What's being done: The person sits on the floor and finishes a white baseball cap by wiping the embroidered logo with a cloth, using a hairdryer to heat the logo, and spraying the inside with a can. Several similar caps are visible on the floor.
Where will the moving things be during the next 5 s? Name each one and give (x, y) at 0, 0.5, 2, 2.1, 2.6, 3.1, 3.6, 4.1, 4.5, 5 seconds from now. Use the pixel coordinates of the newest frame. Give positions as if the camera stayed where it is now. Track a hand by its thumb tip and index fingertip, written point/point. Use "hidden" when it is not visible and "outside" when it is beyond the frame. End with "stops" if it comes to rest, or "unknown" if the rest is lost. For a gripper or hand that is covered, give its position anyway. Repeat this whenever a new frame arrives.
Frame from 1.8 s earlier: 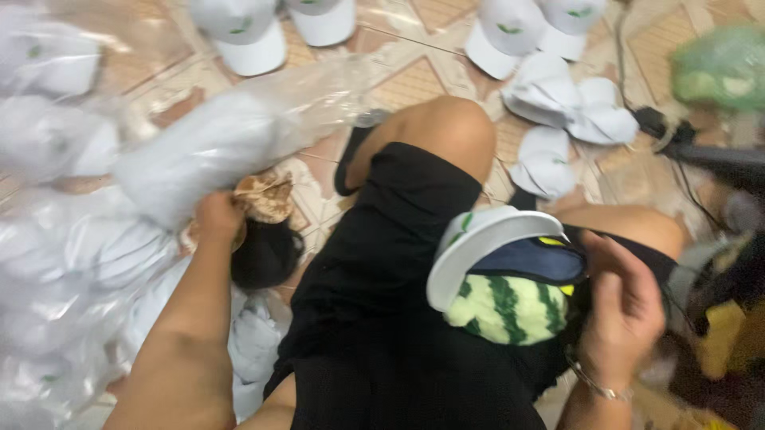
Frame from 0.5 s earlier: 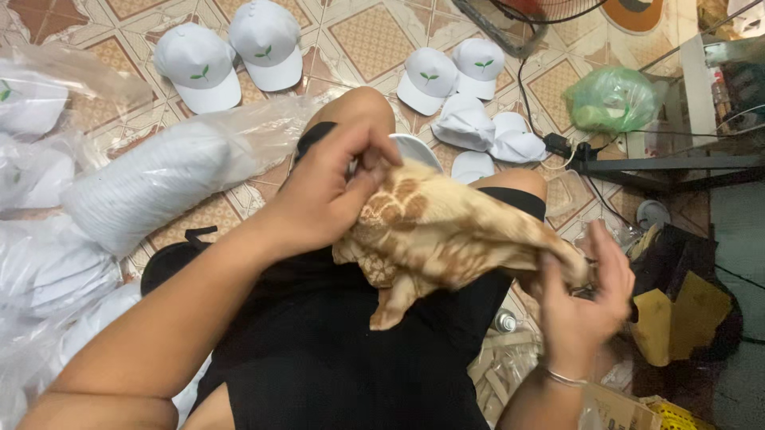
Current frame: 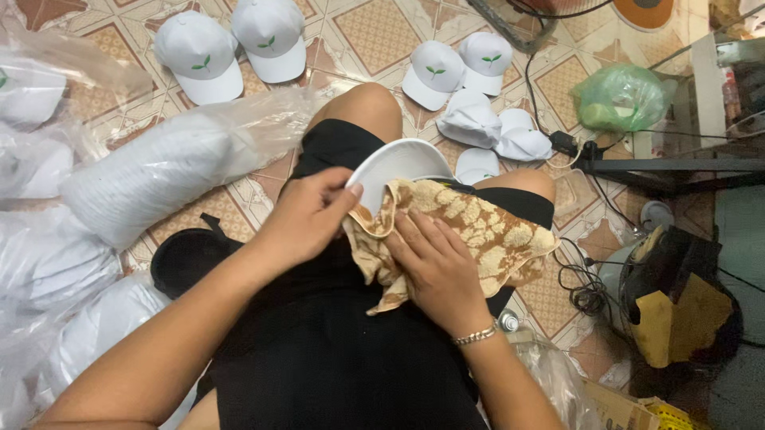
white baseball cap with green sprout logo: (397, 170) (399, 179) (414, 201) (417, 196) (424, 214) (421, 201) (435, 257) (436, 263) (424, 214) (479, 213)
brown and cream floral cloth: (460, 239) (459, 244) (402, 276) (409, 269) (417, 269) (451, 260) (440, 265) (431, 269) (424, 272) (418, 266)
green striped watermelon plush: hidden hidden (422, 321) (419, 319) (402, 321) hidden hidden hidden (393, 296) (399, 299)
left hand: (362, 190)/(366, 186) (369, 217)/(386, 180) (374, 234)/(376, 229) (384, 227)/(387, 217) (390, 248)/(414, 210) (384, 233)/(397, 204) (388, 315)/(429, 290) (371, 306)/(409, 283) (372, 242)/(374, 232) (442, 220)/(447, 198)
right hand: (392, 255)/(383, 230) (388, 255)/(395, 244) (444, 260)/(448, 235) (424, 284)/(438, 243) (393, 272)/(412, 227) (382, 283)/(382, 265) (428, 316)/(458, 323) (437, 283)/(476, 240) (475, 299)/(481, 286) (439, 257)/(446, 244)

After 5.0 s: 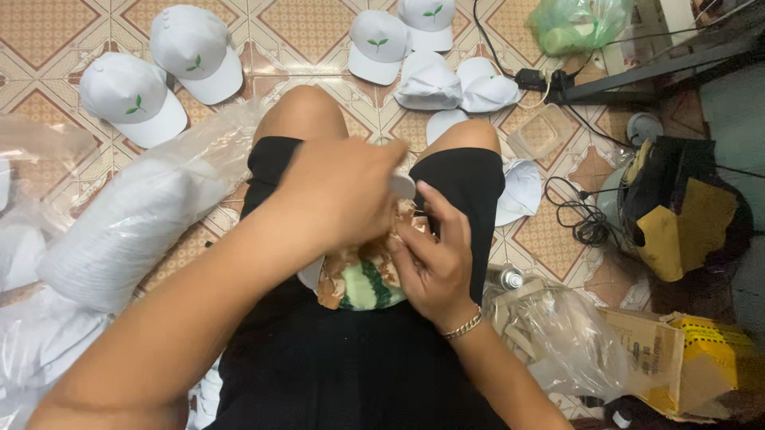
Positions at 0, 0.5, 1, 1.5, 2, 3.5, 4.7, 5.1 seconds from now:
white baseball cap with green sprout logo: (400, 189) (374, 193) (360, 247) (348, 194) (366, 211) (341, 213) (321, 221) (317, 230)
brown and cream floral cloth: (371, 253) (377, 247) (384, 240) (390, 234) (439, 241) (381, 290) (385, 298) (389, 312)
green striped watermelon plush: (368, 287) (385, 288) (376, 279) (366, 270) hidden hidden hidden hidden
left hand: (381, 198)/(383, 173) (405, 238)/(399, 235) (403, 309)/(417, 272) (325, 241)/(320, 207) (354, 271)/(357, 208) (348, 263)/(363, 225) (354, 265)/(338, 266) (373, 275)/(356, 259)
right hand: (391, 237)/(395, 222) (406, 205)/(411, 192) (408, 238)/(409, 222) (399, 260)/(436, 233) (360, 292)/(360, 276) (364, 295)/(382, 273) (356, 257)/(386, 203) (351, 252)/(375, 203)

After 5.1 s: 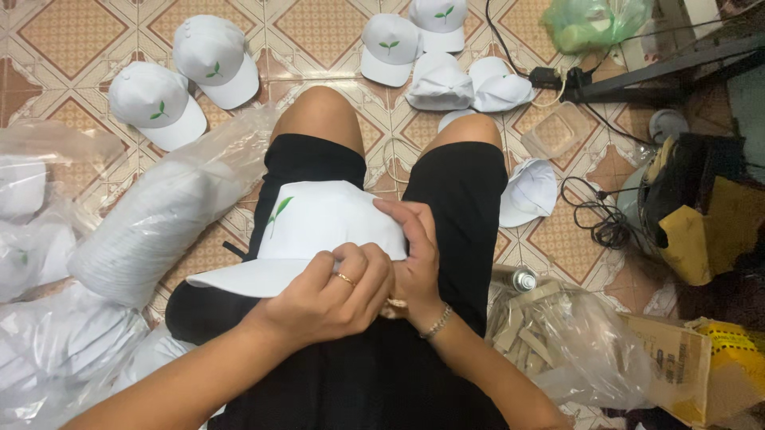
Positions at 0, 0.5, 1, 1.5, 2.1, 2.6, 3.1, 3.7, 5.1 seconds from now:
white baseball cap with green sprout logo: (323, 227) (330, 214) (329, 209) (329, 224) (380, 304) (383, 242) (357, 231) (329, 242) (294, 239)
brown and cream floral cloth: (392, 307) (397, 291) (392, 255) hidden hidden hidden hidden hidden hidden
green striped watermelon plush: hidden hidden hidden hidden (394, 403) (342, 307) (336, 299) (252, 269) hidden
left hand: (375, 270)/(358, 254) (365, 252)/(356, 253) (365, 247)/(354, 245) (376, 258)/(365, 248) (333, 309)/(315, 314) (286, 221)/(337, 199) (283, 232)/(307, 241) (354, 300)/(366, 261) (271, 322)/(251, 245)
right hand: (357, 249)/(380, 202) (389, 242)/(401, 210) (376, 245)/(393, 246) (369, 232)/(403, 192) (450, 258)/(386, 241) (463, 247)/(447, 212) (413, 270)/(434, 229) (377, 277)/(392, 263) (325, 322)/(308, 300)

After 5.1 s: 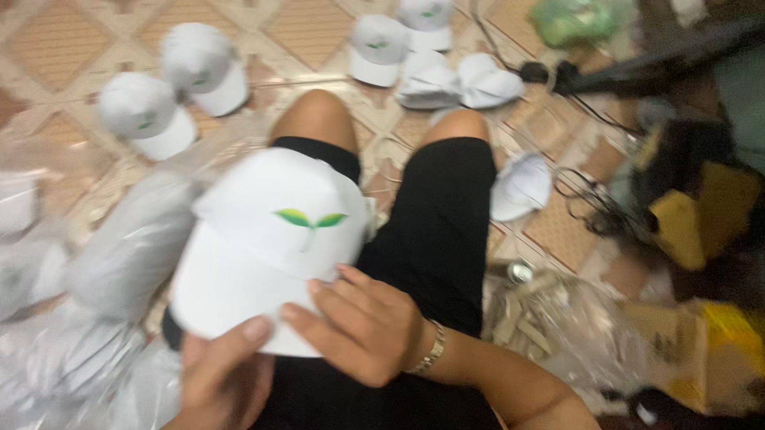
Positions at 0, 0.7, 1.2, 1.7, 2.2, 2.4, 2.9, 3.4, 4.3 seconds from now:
white baseball cap with green sprout logo: (275, 245) (307, 44) (290, 17) outside outside outside outside (384, 22) (389, 25)
white hairdryer-style handheld steamer: hidden (359, 204) (361, 220) (376, 156) outside outside outside outside outside
left hand: (255, 328)/(235, 253) (249, 57)/(282, 35) (250, 39)/(271, 17) (270, 42)/outside outside outside outside outside (338, 70)/(366, 40)
right hand: (308, 326)/(289, 304) (418, 162)/(432, 152) (344, 232)/(350, 225) (383, 172)/(383, 166) (508, 63)/(506, 20) (486, 52)/(491, 40) (479, 38)/(476, 23) (485, 16)/(497, 3) (474, 21)/(489, 7)

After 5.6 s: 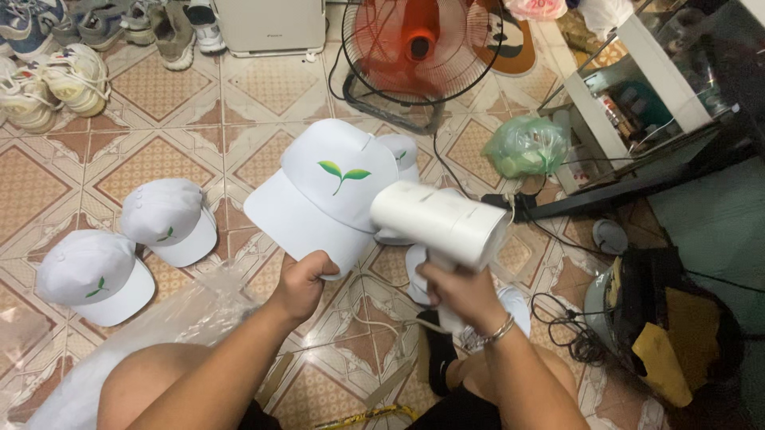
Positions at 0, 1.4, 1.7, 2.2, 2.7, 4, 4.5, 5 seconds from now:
white hairdryer-style handheld steamer: (439, 229) (422, 242) (412, 245) (421, 235) (410, 249) (458, 216) (441, 229) (418, 248)
left hand: (333, 268)/(336, 272) (349, 265)/(343, 266) (344, 263)/(338, 262) (343, 263)/(340, 265) (343, 266)/(341, 269) (331, 266)/(334, 273) stops
right hand: (421, 267)/(427, 258) (401, 278)/(408, 273) (399, 280)/(406, 268) (393, 283)/(398, 283) (394, 285)/(398, 276) (431, 262)/(435, 254) (420, 272)/(427, 261) (414, 281)/(421, 269)

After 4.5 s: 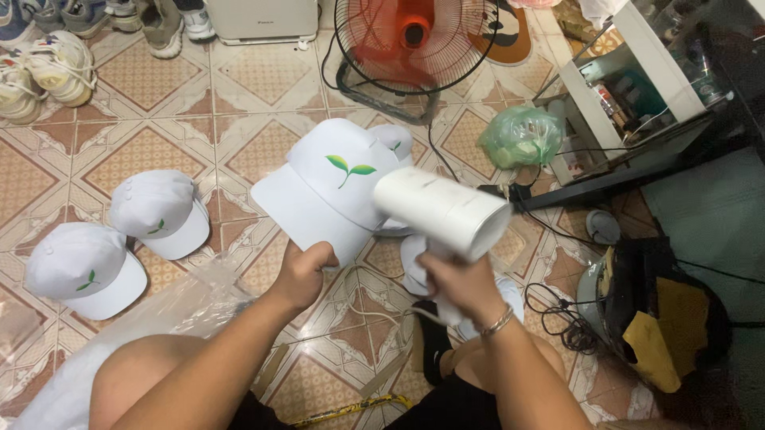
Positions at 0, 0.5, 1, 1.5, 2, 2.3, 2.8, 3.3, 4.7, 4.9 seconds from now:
white baseball cap with green sprout logo: (332, 189) (327, 187) (326, 182) (329, 184) (324, 177) (327, 178) (337, 188) (346, 200) (339, 193) (336, 192)
white hairdryer-style handheld steamer: (440, 217) (416, 237) (429, 224) (432, 220) (409, 237) (448, 207) (446, 217) (469, 198) (453, 218) (468, 204)
right hand: (419, 261)/(425, 250) (412, 270)/(419, 258) (420, 261)/(427, 243) (412, 261)/(418, 250) (394, 276)/(400, 265) (422, 251)/(427, 241) (440, 256)/(445, 241) (459, 246)/(464, 232) (453, 259)/(458, 249) (453, 251)/(458, 239)

